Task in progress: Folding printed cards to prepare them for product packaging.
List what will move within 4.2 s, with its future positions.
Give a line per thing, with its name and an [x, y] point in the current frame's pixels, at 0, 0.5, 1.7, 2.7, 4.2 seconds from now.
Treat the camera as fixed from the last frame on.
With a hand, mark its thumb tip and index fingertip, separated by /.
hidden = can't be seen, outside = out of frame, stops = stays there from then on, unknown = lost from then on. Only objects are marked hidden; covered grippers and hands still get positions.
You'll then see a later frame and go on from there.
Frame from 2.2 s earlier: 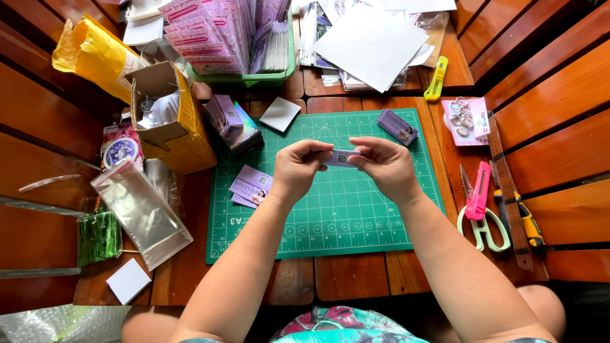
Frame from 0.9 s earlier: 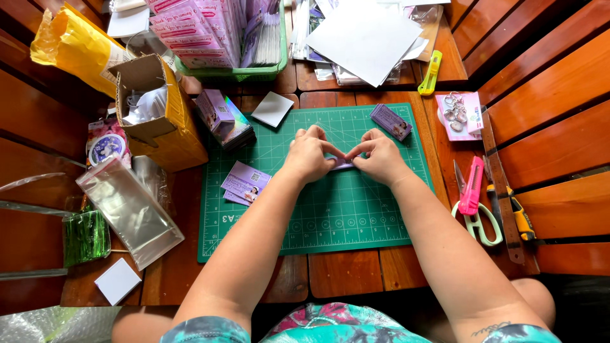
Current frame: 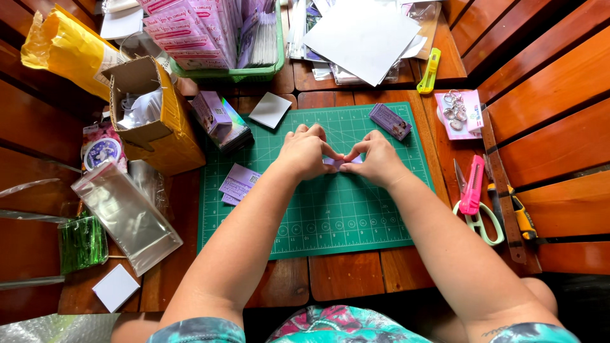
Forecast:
purple printed card: [343, 164] [349, 164] [349, 154] [386, 117] [390, 121]
purple printed card: [240, 181] [240, 181] [240, 181] [245, 185] [330, 149]
left hand: [336, 172]/[339, 158] [344, 168]/[342, 160] [343, 160]/[335, 163] [249, 199]/[222, 178] [332, 153]/[316, 118]
right hand: [343, 168]/[346, 159] [361, 167]/[349, 159] [354, 158]/[352, 154] [391, 121]/[393, 110] [341, 154]/[345, 131]

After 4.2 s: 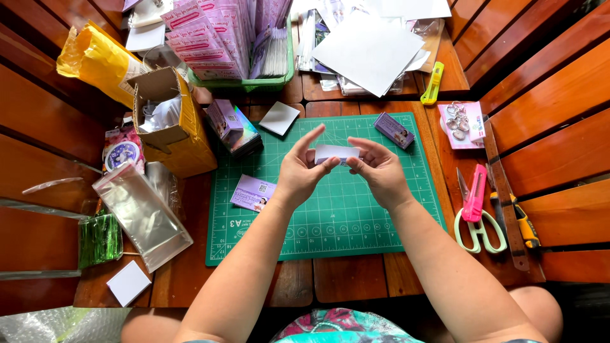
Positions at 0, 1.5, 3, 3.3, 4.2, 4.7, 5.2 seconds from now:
purple printed card: [336, 155] [341, 166] [341, 169] [341, 171] [350, 170] [342, 171] [347, 166]
left hand: [339, 160]/[324, 127] [330, 163]/[331, 157] [337, 178]/[341, 166] [335, 178]/[341, 165] [347, 176]/[338, 167] [330, 181]/[327, 164] [340, 159]/[332, 169]
right hand: [347, 161]/[351, 140] [350, 164]/[350, 157] [343, 175]/[347, 167] [345, 176]/[347, 168] [360, 177]/[350, 169] [360, 176]/[348, 169] [357, 170]/[356, 163]

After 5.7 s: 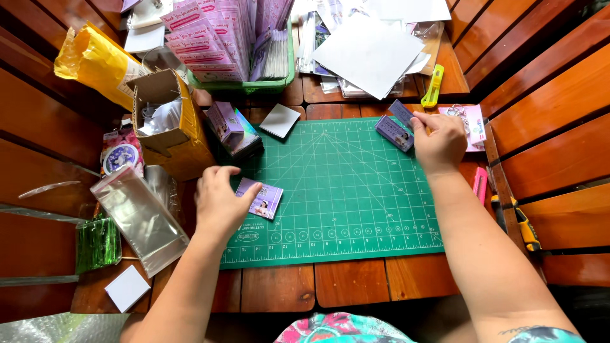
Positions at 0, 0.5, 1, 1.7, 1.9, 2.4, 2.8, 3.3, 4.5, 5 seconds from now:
purple printed card: [402, 114] [394, 130] stops
purple printed card: [261, 198] [255, 197] [279, 169] [344, 155] [348, 160] [342, 155] [343, 161] [342, 165] [351, 167] [349, 172]
left hand: [257, 185]/[237, 172] [261, 205]/[234, 186] [272, 168]/[267, 162] [331, 159]/[338, 145] [345, 172]/[344, 151] [342, 163]/[336, 139] [345, 172]/[338, 143] [340, 164]/[337, 154] [337, 168]/[344, 157] [343, 173]/[344, 167]
right hand: [413, 120]/[414, 115] [402, 133]/[407, 122] [341, 168]/[338, 150] [351, 159]/[347, 146] [349, 165]/[347, 150] [350, 167]/[354, 144] [345, 168]/[351, 151] [345, 164]/[349, 154] [354, 167]/[357, 157] [354, 170]/[353, 164]

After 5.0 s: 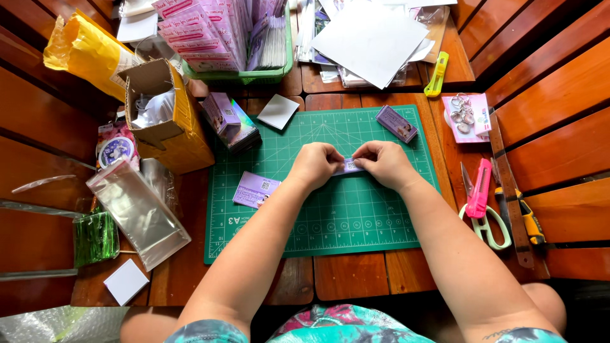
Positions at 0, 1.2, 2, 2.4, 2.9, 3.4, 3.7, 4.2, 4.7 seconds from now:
purple printed card: [348, 166] [349, 168] [345, 168] [344, 168] [348, 155] [399, 114] [391, 121] stops
purple printed card: [255, 190] [255, 190] [255, 190] [255, 190] [255, 190] [255, 190] [254, 189] [257, 193] [310, 150]
left hand: [342, 166]/[344, 160] [339, 176]/[343, 162] [335, 179]/[322, 162] [336, 178]/[325, 163] [340, 148]/[336, 162] [267, 184]/[247, 167] [265, 198]/[236, 178] [253, 185]/[248, 181] [305, 145]/[304, 143]
right hand: [354, 163]/[353, 156] [361, 172]/[352, 165] [361, 173]/[351, 166] [362, 171]/[351, 164] [355, 161]/[358, 158] [411, 116]/[412, 111] [402, 124]/[403, 119] [360, 139]/[359, 137] [336, 154]/[332, 153]

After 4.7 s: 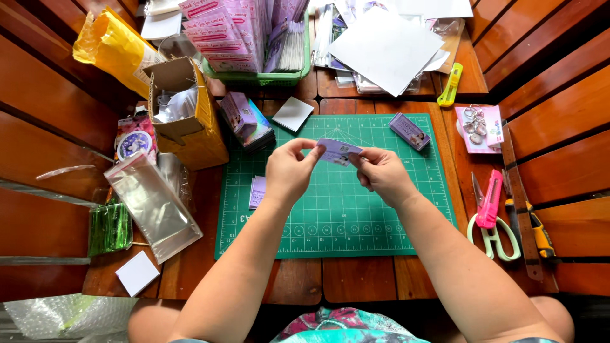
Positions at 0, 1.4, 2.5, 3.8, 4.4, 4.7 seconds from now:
purple printed card: [338, 152] [357, 158] [354, 172] [349, 172] [359, 172] [349, 173]
left hand: [322, 147]/[321, 146] [350, 155]/[348, 147] [342, 169]/[347, 165] [341, 182]/[348, 168] [358, 179]/[349, 170] [340, 183]/[342, 162]
right hand: [351, 158]/[348, 156] [357, 159]/[362, 147] [359, 170]/[358, 163] [354, 179]/[355, 170] [366, 179]/[358, 174] [367, 179]/[357, 172]

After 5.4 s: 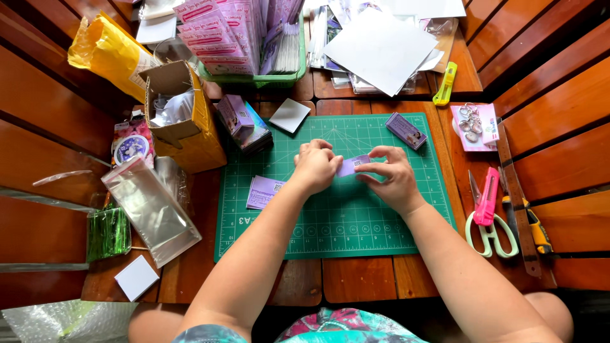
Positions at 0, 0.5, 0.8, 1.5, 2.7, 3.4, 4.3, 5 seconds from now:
purple printed card: [354, 165] [406, 121] [405, 126] [400, 125] [408, 129] stops
purple printed card: [265, 191] [265, 191] [270, 195] [270, 168] [350, 154] [353, 160] [355, 158] [359, 168]
left hand: [342, 159]/[336, 167] [284, 193]/[267, 167] [276, 207]/[258, 173] [269, 167]/[265, 163] [351, 163]/[345, 158] [346, 161]/[343, 151] [345, 158]/[340, 150] [348, 170]/[349, 162]
right hand: [357, 176]/[357, 168] [421, 122]/[422, 118] [419, 121]/[418, 116] [402, 124]/[410, 112] [364, 160]/[361, 160] [353, 163]/[355, 151] [351, 160]/[355, 149] [362, 168]/[362, 159]

